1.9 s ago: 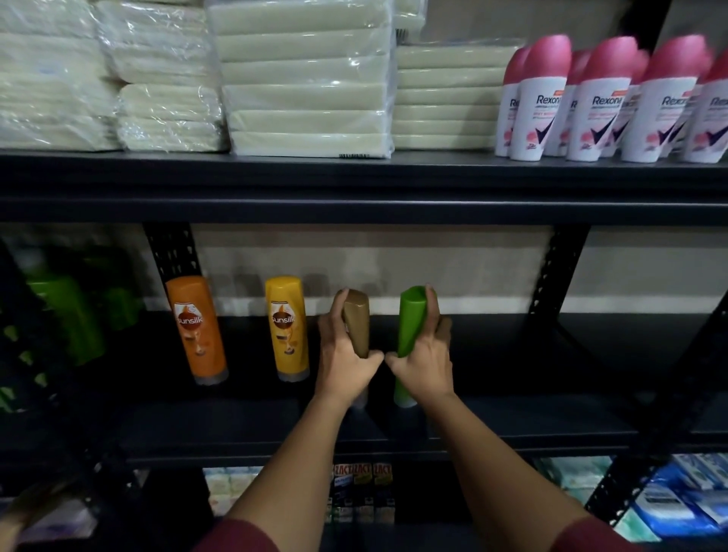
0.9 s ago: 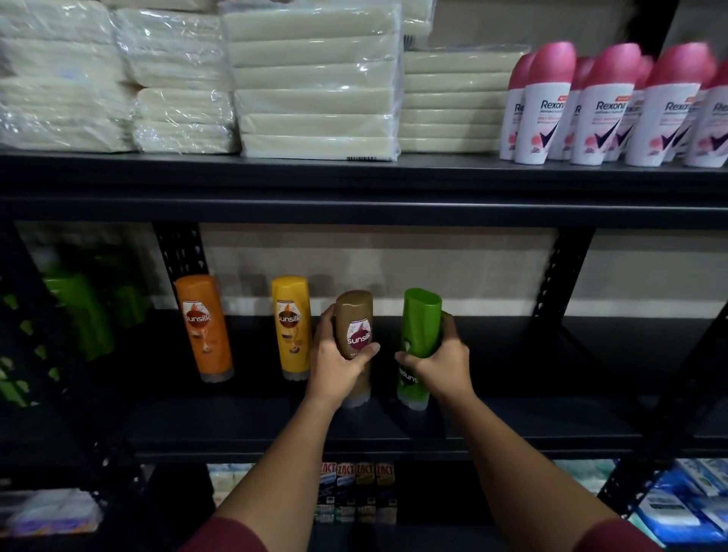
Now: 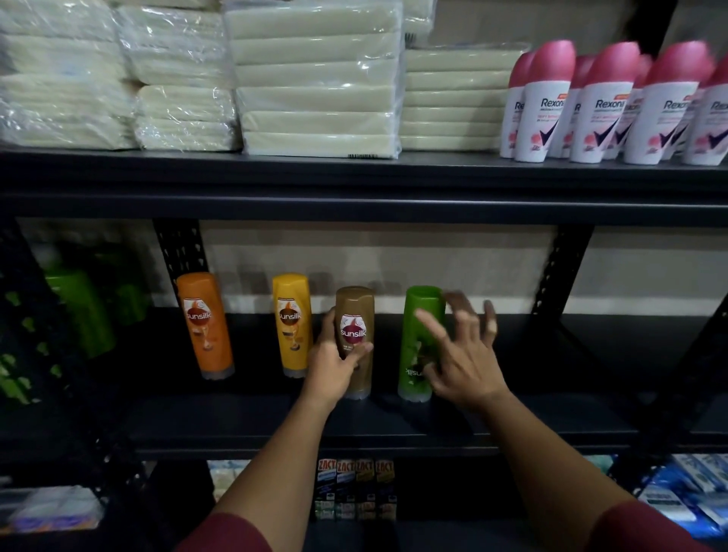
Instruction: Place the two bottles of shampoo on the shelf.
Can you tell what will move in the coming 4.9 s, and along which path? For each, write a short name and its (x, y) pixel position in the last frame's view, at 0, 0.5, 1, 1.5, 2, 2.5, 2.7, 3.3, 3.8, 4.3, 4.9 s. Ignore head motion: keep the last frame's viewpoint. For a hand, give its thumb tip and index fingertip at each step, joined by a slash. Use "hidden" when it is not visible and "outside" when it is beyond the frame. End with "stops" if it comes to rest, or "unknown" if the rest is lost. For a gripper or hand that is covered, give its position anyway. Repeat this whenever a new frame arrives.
brown Sunsilk bottle: (355, 343) (355, 342) (356, 342) (356, 342) (356, 342) (370, 337) (377, 330) (378, 322) stops
green Sunsilk bottle: (419, 343) (423, 341) (438, 337) (422, 320) (433, 347) (442, 340) (448, 332) (450, 324) (448, 324) (453, 322) (458, 323)
left hand: (369, 345)/(339, 308) (369, 343)/(337, 305) (369, 344)/(338, 306) (369, 345)/(339, 307) (372, 348)/(337, 306) (383, 372)/(347, 314) (389, 366)/(355, 311) (396, 359)/(355, 300) (387, 339)/(372, 281) (388, 350)/(371, 279) (397, 366)/(357, 293)
right hand: (422, 366)/(418, 298) (436, 366)/(418, 357) (438, 361)/(426, 343) (402, 334)/(439, 300) (399, 351)/(458, 322) (416, 374)/(465, 328) (422, 368)/(467, 324) (423, 352)/(476, 296) (438, 342)/(473, 272) (440, 341)/(476, 271) (436, 348)/(493, 283)

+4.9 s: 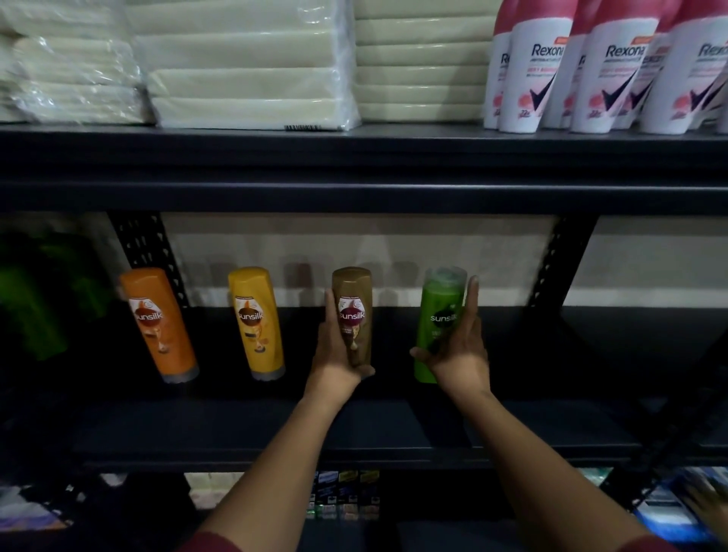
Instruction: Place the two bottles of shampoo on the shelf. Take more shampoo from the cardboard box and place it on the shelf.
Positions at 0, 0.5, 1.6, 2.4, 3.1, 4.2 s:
left hand: (373, 369)/(326, 290) (366, 366)/(335, 321) (365, 366)/(335, 322) (374, 368)/(331, 312) (369, 361)/(329, 302) outside
right hand: (416, 351)/(478, 279) (417, 369)/(468, 310) (415, 366)/(459, 312) (410, 363)/(461, 306) (411, 362)/(463, 307) outside

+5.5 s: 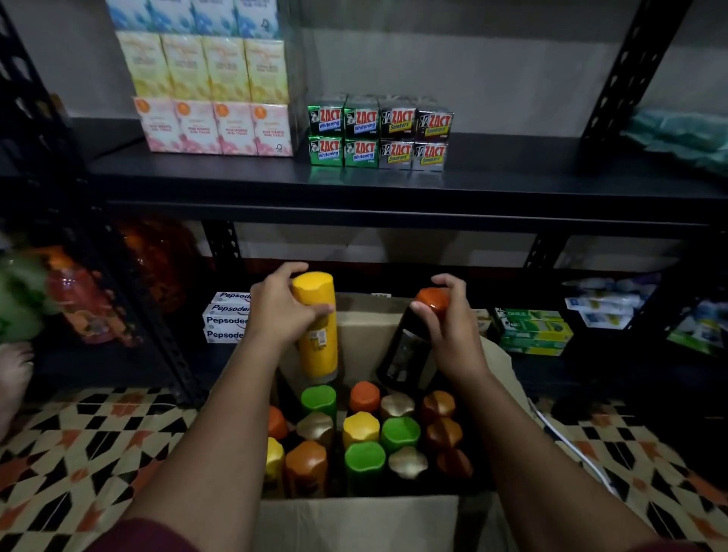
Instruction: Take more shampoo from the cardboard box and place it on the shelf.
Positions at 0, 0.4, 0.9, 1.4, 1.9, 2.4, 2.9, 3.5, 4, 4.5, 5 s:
yellow Sunsilk bottle: (317, 327) (353, 317) (353, 340) (354, 332) (359, 330) (349, 332) (351, 342) (347, 345) (353, 228) hidden hidden
black Safi Shayla bottle with orange cap: (412, 340) (406, 328) (402, 342) (402, 332) (408, 328) (408, 322) (407, 332) (404, 339) (449, 226) hidden hidden
left hand: (336, 308)/(309, 264) (361, 285)/(354, 249) (364, 305)/(361, 278) (379, 345)/(330, 277) (382, 342)/(337, 275) (374, 335)/(353, 273) (375, 341)/(355, 275) (376, 344)/(356, 278) (392, 256)/(367, 141) unknown
right hand: (416, 303)/(432, 281) (400, 277)/(404, 264) (404, 294)/(407, 282) (385, 324)/(430, 284) (384, 324)/(437, 283) (385, 314)/(433, 269) (382, 330)/(423, 276) (383, 341)/(417, 286) (410, 249)/(476, 153) unknown

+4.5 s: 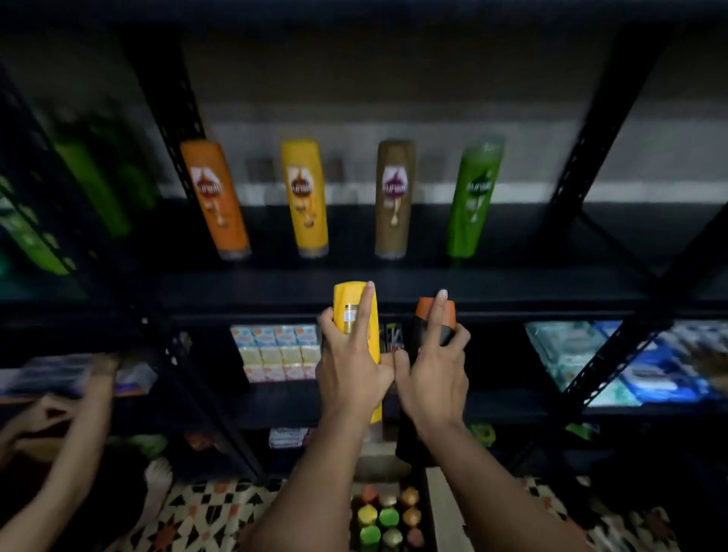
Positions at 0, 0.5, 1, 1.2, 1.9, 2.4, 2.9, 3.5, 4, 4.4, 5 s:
yellow Sunsilk bottle: (361, 347) (370, 208) (353, 205) (356, 204) (371, 215) (369, 208) (369, 209) (366, 213) (357, 214) stops
black Safi Shayla bottle with orange cap: (428, 347) (467, 194) (441, 195) (441, 196) (442, 204) (440, 201) (440, 202) (437, 209) stops
left hand: (390, 352)/(367, 282) (412, 208)/(379, 95) (392, 206)/(362, 93) (393, 206)/(364, 98) (399, 221)/(358, 158) (396, 216)/(362, 153) (400, 214)/(340, 154) (390, 228)/(337, 162) (377, 227)/(329, 170) (378, 228)/(330, 182) (383, 227)/(328, 180)
right hand: (402, 348)/(452, 294) (431, 204)/(513, 106) (408, 209)/(463, 112) (408, 211)/(461, 119) (416, 213)/(455, 152) (414, 210)/(454, 147) (406, 214)/(468, 149) (412, 227)/(466, 179) (411, 227)/(453, 195) (415, 229)/(451, 197) (407, 229)/(467, 188)

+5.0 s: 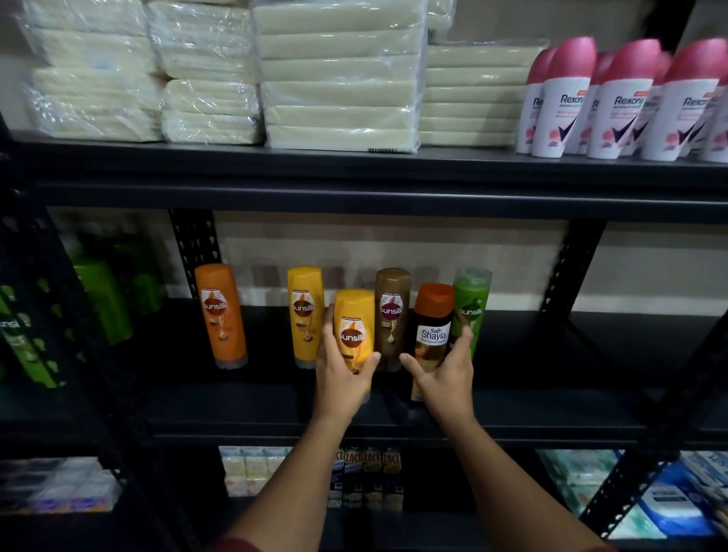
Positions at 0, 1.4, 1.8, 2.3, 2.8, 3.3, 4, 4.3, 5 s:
yellow Sunsilk bottle: (355, 344) (341, 318) stops
black Safi Shayla bottle with orange cap: (430, 340) (426, 327) (426, 326) (426, 327) (445, 338) (520, 342) (546, 322) (546, 318) (545, 316)
left hand: (380, 356)/(329, 310) (363, 351)/(321, 324) (362, 347)/(321, 326) (362, 349)/(323, 338) (402, 412)/(397, 396) (467, 416)/(466, 398) (490, 409)/(489, 390) (494, 406)/(494, 388) (515, 420)/(511, 384)
right hand: (403, 357)/(458, 319) (399, 363)/(444, 330) (400, 363)/(446, 327) (399, 364)/(447, 328) (416, 374)/(467, 339) (485, 376)/(542, 341) (509, 357)/(562, 326) (511, 354)/(560, 321) (513, 357)/(559, 320)

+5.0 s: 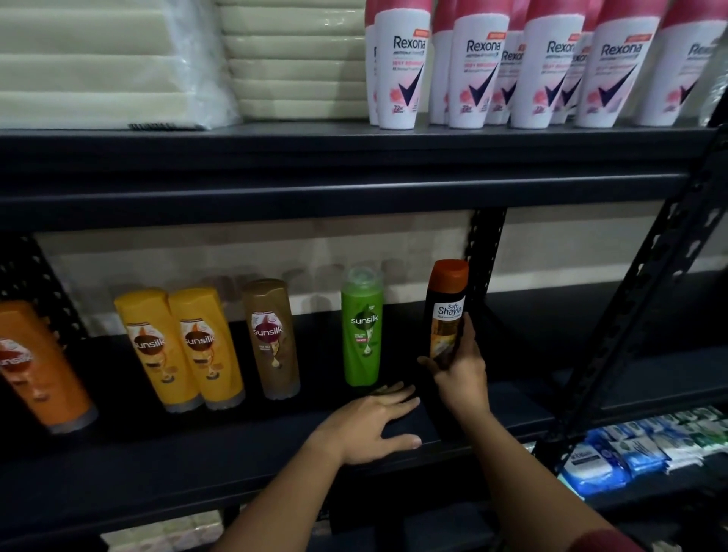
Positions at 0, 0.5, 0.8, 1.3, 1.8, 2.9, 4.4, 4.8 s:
left hand: (419, 438)/(419, 393) (429, 454)/(426, 389) (427, 452)/(427, 387) (427, 451)/(427, 387) (427, 453)/(425, 388) (342, 433)/(344, 428) (178, 364)/(107, 310) (179, 355)/(118, 275)
right hand: (421, 360)/(465, 314) (422, 356)/(464, 309) (422, 357)/(464, 309) (423, 352)/(465, 307) (425, 353)/(467, 310) (342, 369)/(356, 366) (186, 360)/(196, 295) (179, 352)/(173, 275)

